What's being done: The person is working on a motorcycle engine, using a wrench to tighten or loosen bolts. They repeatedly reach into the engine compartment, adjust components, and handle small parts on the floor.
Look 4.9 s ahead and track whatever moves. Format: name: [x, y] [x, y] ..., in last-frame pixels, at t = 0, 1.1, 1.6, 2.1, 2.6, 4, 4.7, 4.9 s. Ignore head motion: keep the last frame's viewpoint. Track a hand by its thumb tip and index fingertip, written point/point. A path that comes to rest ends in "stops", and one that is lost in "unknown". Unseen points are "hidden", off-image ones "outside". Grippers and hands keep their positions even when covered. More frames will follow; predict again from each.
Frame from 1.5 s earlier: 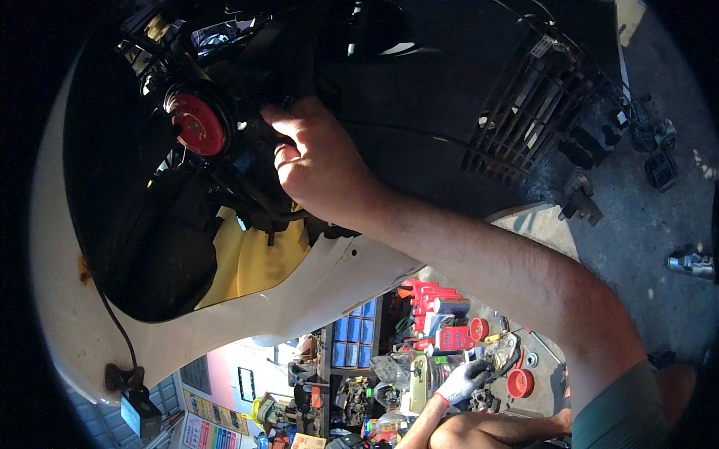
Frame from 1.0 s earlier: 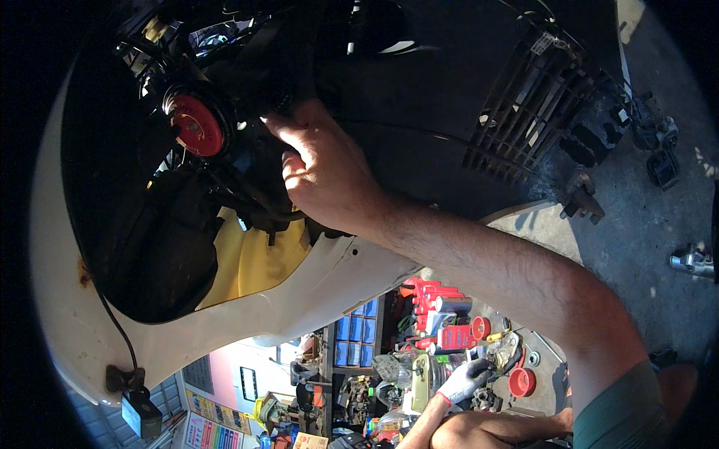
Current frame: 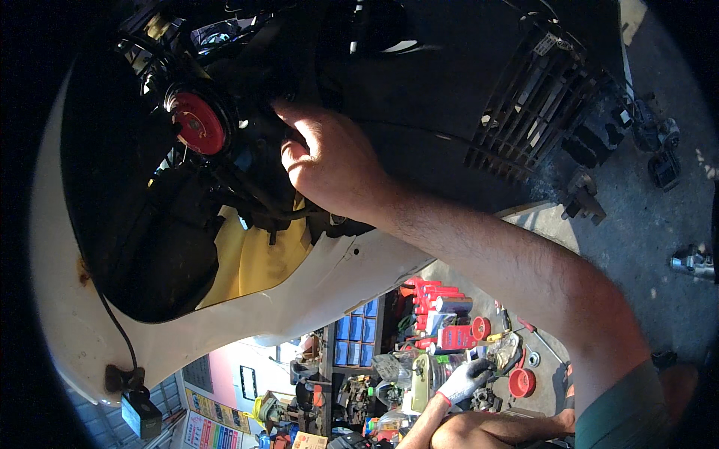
right hand: [288, 149]/[278, 109] [274, 149]/[271, 106] [268, 145]/[267, 99] [274, 162]/[269, 108] [298, 166]/[281, 112] [290, 162]/[273, 116] [287, 161]/[270, 118] [284, 155]/[272, 111]

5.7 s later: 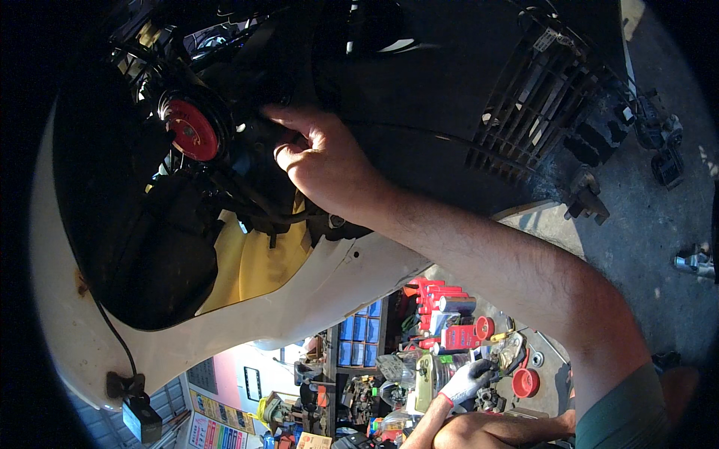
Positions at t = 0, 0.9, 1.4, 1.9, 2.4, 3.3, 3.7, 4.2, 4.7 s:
right hand: [279, 154]/[268, 114] [277, 155]/[263, 113] [279, 149]/[271, 104] [270, 143]/[263, 100] [278, 142]/[263, 108] [278, 160]/[261, 108] [301, 169]/[276, 122] [288, 161]/[269, 116] [280, 143]/[263, 102]

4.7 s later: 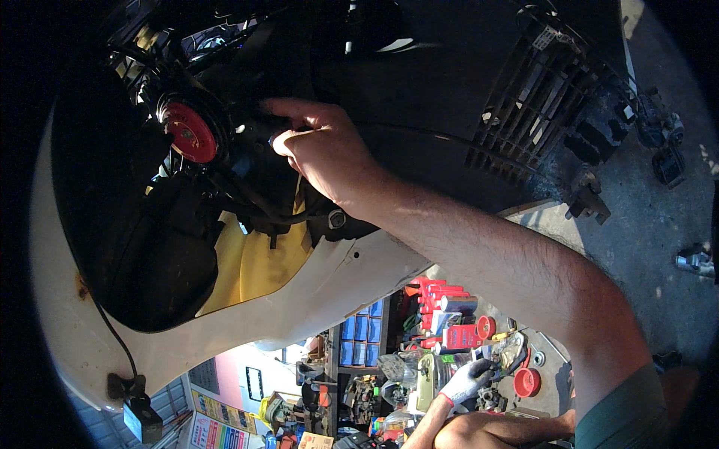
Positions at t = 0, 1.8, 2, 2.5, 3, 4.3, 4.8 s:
right hand: [279, 147]/[262, 106] [305, 165]/[277, 125] [297, 152]/[275, 104] [265, 145]/[263, 101] [278, 157]/[267, 109] stops

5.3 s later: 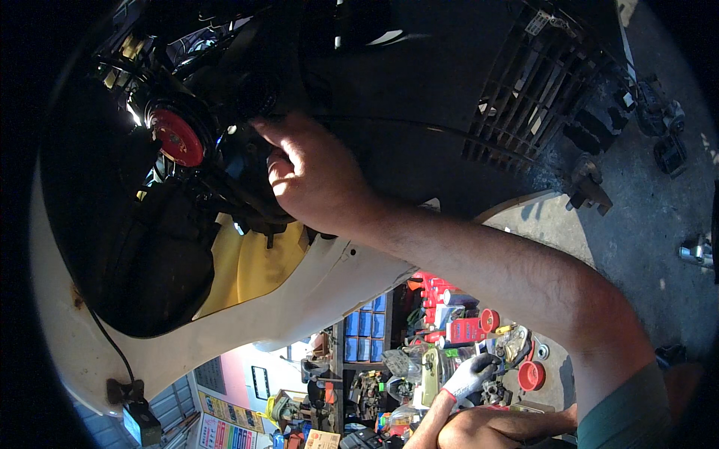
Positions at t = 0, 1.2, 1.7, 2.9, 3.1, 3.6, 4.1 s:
right hand: [275, 163]/[258, 121] [279, 168]/[259, 120] [303, 179]/[291, 127] [301, 178]/[282, 119] [309, 170]/[290, 114] [269, 164]/[268, 112] [260, 173]/[253, 117]

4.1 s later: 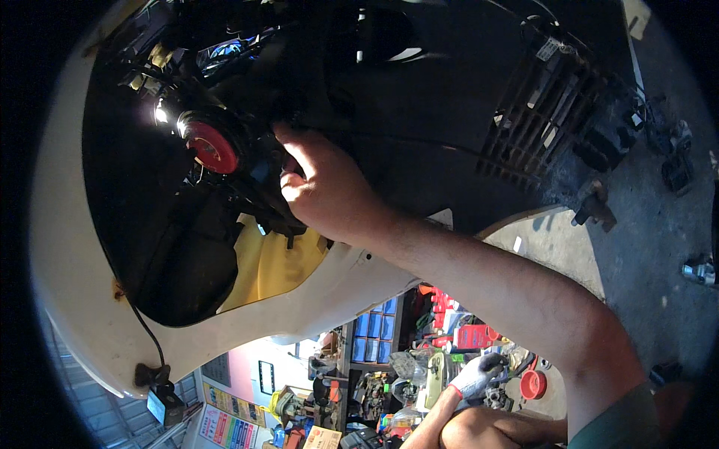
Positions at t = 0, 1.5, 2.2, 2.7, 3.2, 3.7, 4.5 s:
right hand: [285, 182]/[279, 128] [375, 218]/[357, 168] [341, 150]/[318, 112] [340, 151]/[312, 117] [341, 152]/[308, 118] [342, 152]/[307, 119] [335, 164]/[305, 123]

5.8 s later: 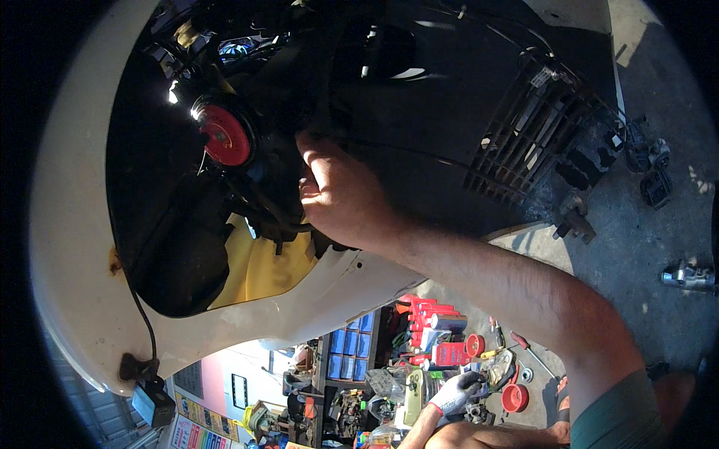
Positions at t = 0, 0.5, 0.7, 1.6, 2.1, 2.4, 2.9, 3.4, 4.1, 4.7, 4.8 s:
left hand: [479, 386]/[482, 380] [480, 384]/[482, 378] [480, 385]/[482, 379] [471, 386]/[474, 377] [464, 389]/[471, 381] stops
right hand: [309, 186]/[301, 137] [307, 186]/[307, 141] [323, 191]/[320, 147] [525, 306]/[516, 299] [602, 340]/[599, 332] [599, 348]/[594, 337] [586, 360]/[583, 346] [584, 360]/[581, 345] [582, 358]/[579, 344] [585, 344]/[580, 337] [583, 342]/[578, 337]

